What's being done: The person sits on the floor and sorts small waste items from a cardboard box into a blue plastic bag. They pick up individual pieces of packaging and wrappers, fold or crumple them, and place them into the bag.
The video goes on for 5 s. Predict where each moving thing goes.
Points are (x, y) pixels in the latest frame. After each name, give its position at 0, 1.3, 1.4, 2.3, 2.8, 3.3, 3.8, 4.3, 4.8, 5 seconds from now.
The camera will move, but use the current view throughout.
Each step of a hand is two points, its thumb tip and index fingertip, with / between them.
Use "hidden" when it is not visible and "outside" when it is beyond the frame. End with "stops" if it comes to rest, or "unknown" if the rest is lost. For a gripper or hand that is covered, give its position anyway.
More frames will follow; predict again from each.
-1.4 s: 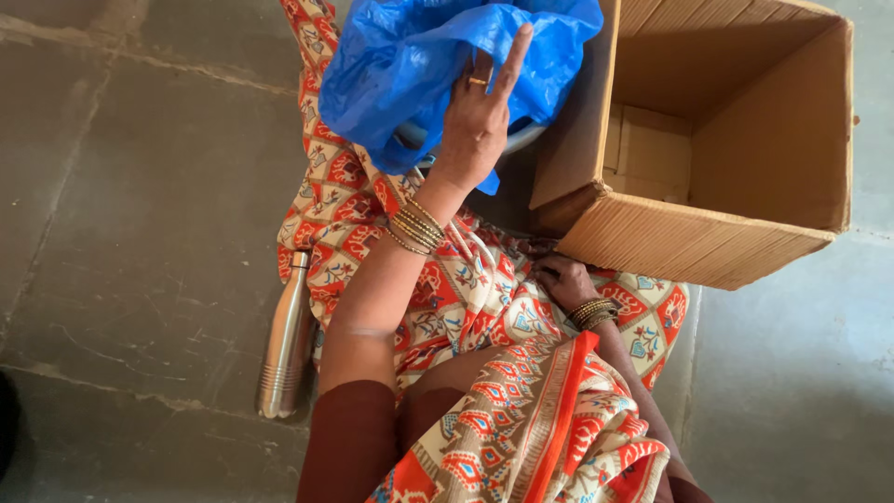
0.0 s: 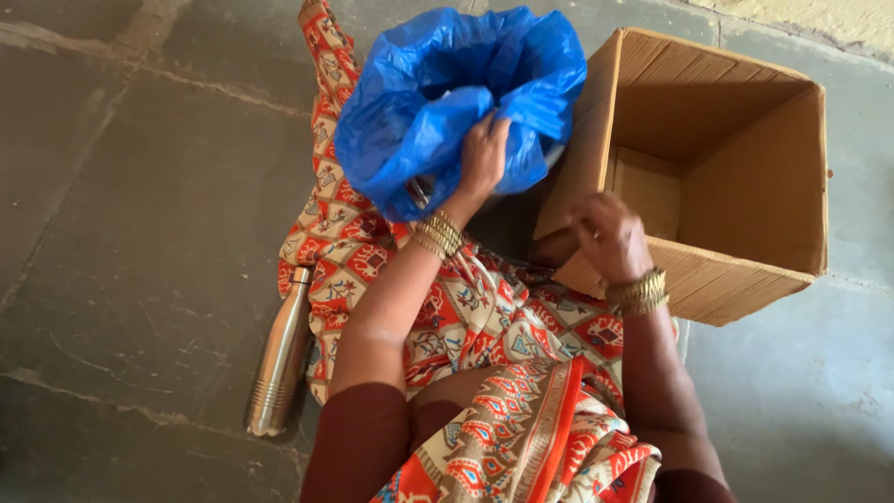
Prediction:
blue plastic bag: (454, 109) (467, 112) (466, 120) (475, 125) (476, 124) (512, 118) (512, 127) (509, 121) (519, 145) (530, 146)
left hand: (505, 114)/(510, 114) (524, 199)/(523, 177) (523, 196)/(521, 170) (500, 214)/(504, 214) (383, 117)/(381, 117) (444, 153)/(474, 139) (497, 198)/(445, 142) (407, 165)/(415, 173) (461, 226)/(468, 226) (513, 299)/(528, 285)
right hand: (571, 219)/(575, 215) (546, 129)/(557, 119) (537, 189)/(535, 181) (527, 263)/(523, 226) (537, 261)/(558, 223) (530, 258)/(565, 205) (530, 259)/(541, 231) (593, 237)/(607, 224) (523, 267)/(573, 202) (502, 249)/(501, 199)

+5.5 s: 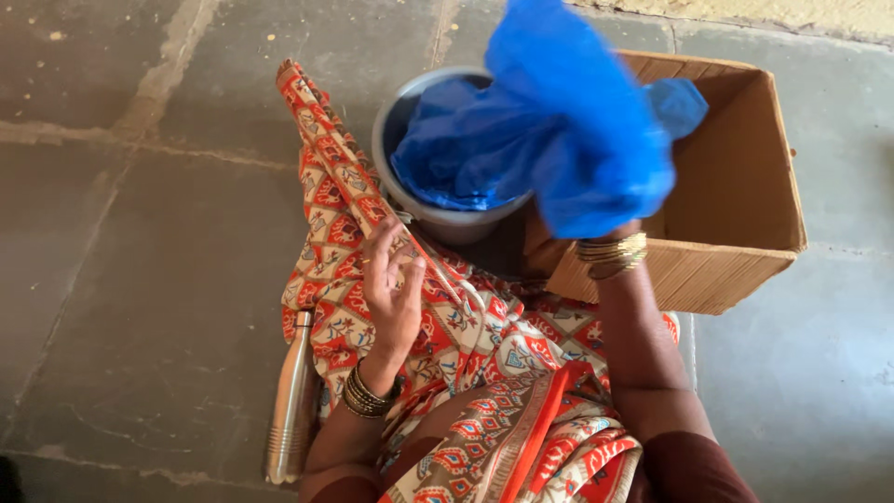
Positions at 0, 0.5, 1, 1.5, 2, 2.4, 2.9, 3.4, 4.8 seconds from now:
blue plastic bag: (552, 119) (641, 126) (578, 150) (585, 149) (579, 144) (582, 142) (608, 141) (637, 149) (719, 109)
left hand: (418, 257)/(397, 222) (448, 233)/(416, 195) (468, 213)/(430, 164) (512, 213)/(496, 156) (518, 215)/(511, 163) (507, 203)/(504, 165) (478, 186)/(458, 152) (493, 142)/(488, 129) outside/(527, 23)
right hand: (593, 140)/(604, 110) (739, 163)/(770, 139) (699, 218)/(729, 204) (688, 224)/(695, 178) (603, 235)/(628, 203) (580, 222)/(590, 212) (716, 227)/(720, 223) (746, 240)/(744, 236) outside

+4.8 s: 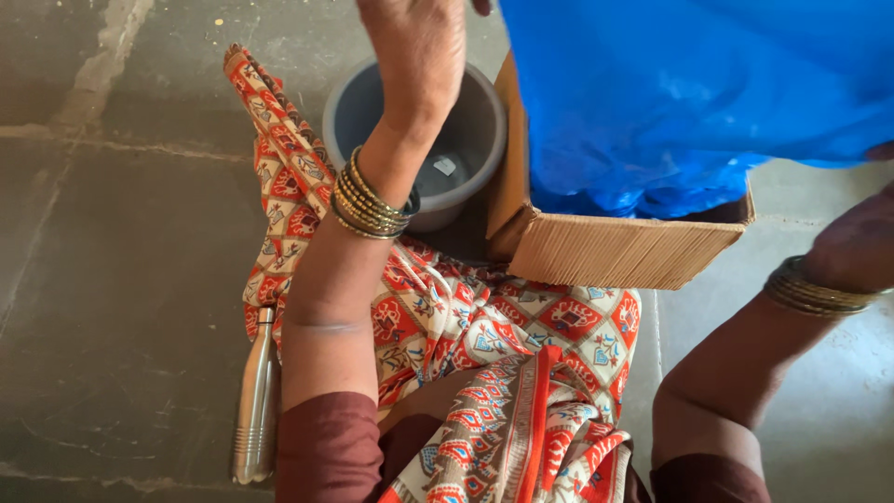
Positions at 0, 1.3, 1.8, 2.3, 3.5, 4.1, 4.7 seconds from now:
blue plastic bag: (677, 91) (659, 89) (534, 89) (498, 94) (561, 125) (553, 94) (534, 102)
right hand: (849, 183)/outside (818, 132)/(826, 140) (742, 131)/(747, 128) (557, 217)/(565, 215) (526, 326)/(527, 313) (507, 311)/(503, 301) (505, 312)/(499, 301)

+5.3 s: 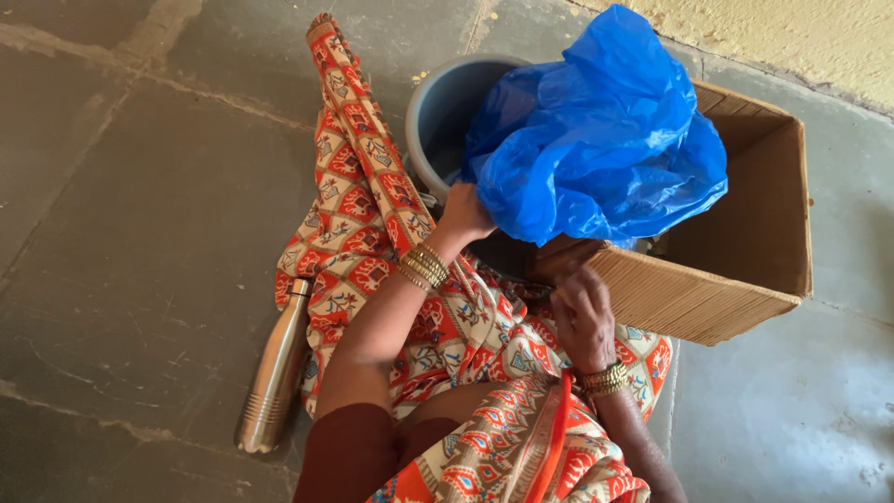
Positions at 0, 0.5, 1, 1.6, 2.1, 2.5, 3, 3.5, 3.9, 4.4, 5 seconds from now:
blue plastic bag: (598, 142) (595, 138) (591, 146) (557, 159) (494, 145) (488, 137) (485, 143) (470, 150) (454, 149) (446, 157) (460, 174)
left hand: (511, 210)/(499, 204) (485, 228)/(483, 207) (469, 225)/(472, 220) (406, 177)/(413, 188) (345, 182)/(301, 178) (496, 226)/(480, 187) (477, 248)/(481, 205) (467, 265)/(461, 222) (462, 271)/(453, 224) (465, 260)/(445, 222) (457, 272)/(450, 232)
right hand: (552, 296)/(560, 276) (532, 228)/(577, 171) (510, 240)/(493, 206) (490, 278)/(487, 249) (538, 253)/(566, 216) (512, 269)/(542, 223) (539, 261)/(553, 231) (515, 166)/(540, 125) (534, 118)/(568, 95) (585, 146)/(557, 144) (528, 208)/(567, 182)

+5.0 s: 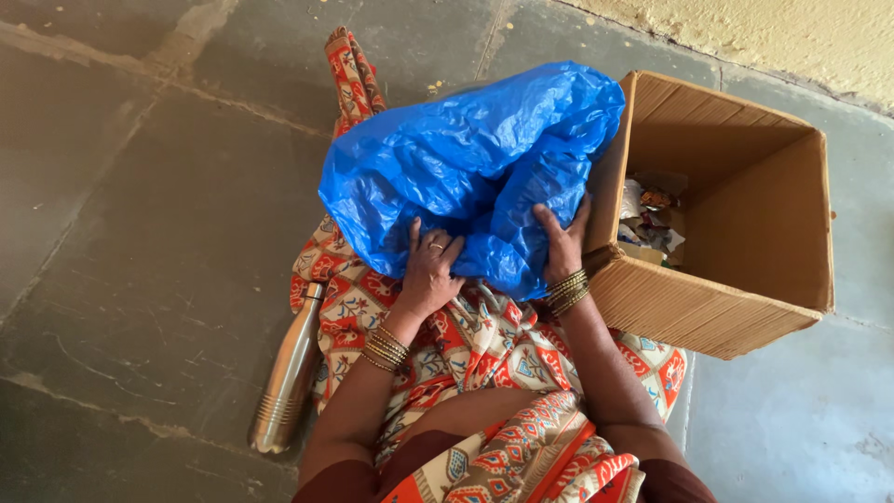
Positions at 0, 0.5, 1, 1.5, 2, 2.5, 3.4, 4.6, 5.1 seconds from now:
blue plastic bag: (472, 179) (478, 184) (481, 193) (489, 181) (467, 194) (473, 197) (473, 187) (469, 188) (453, 180)
left hand: (468, 275)/(462, 235) (445, 157)/(456, 128) (482, 174)/(492, 120) (465, 92)/(474, 66) (427, 106)/(437, 99) (384, 110)/(388, 105) (401, 204)/(391, 185) (456, 266)/(450, 265) (448, 288)/(441, 295)
right hand: (539, 212)/(578, 188) (540, 233)/(585, 195) (542, 234)/(587, 199) (543, 236)/(590, 200) (539, 243)/(585, 206) (539, 238)/(586, 204) (553, 255)/(531, 248) (546, 167)/(568, 119) (537, 204)/(551, 160)

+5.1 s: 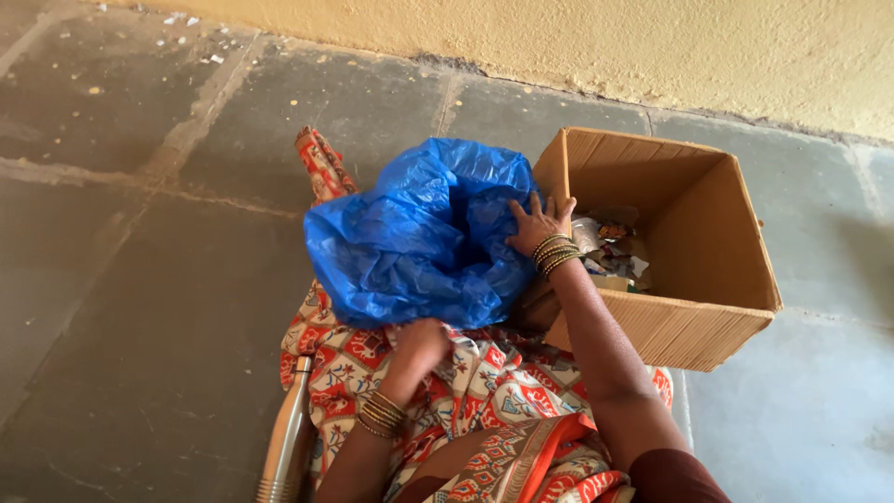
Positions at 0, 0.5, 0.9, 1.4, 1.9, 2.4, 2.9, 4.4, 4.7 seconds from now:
blue plastic bag: (426, 235) (428, 227) (429, 212) (438, 211) (443, 207) (447, 206) (442, 213) (445, 209) (452, 204)
left hand: (441, 336)/(435, 345) (365, 275)/(352, 263) (380, 241)/(374, 232) (386, 190)/(372, 180) (439, 207)/(444, 187) (454, 228)/(457, 205) (438, 228)/(434, 207) (455, 264)/(434, 270) (461, 257)/(453, 244)
right hand: (507, 242)/(511, 201) (506, 244)/(508, 204) (507, 243)/(508, 205) (509, 244)/(509, 206) (506, 245)/(507, 206) (474, 242)/(463, 211) (494, 249)/(502, 236) (464, 267)/(482, 270) (503, 274)/(515, 255)

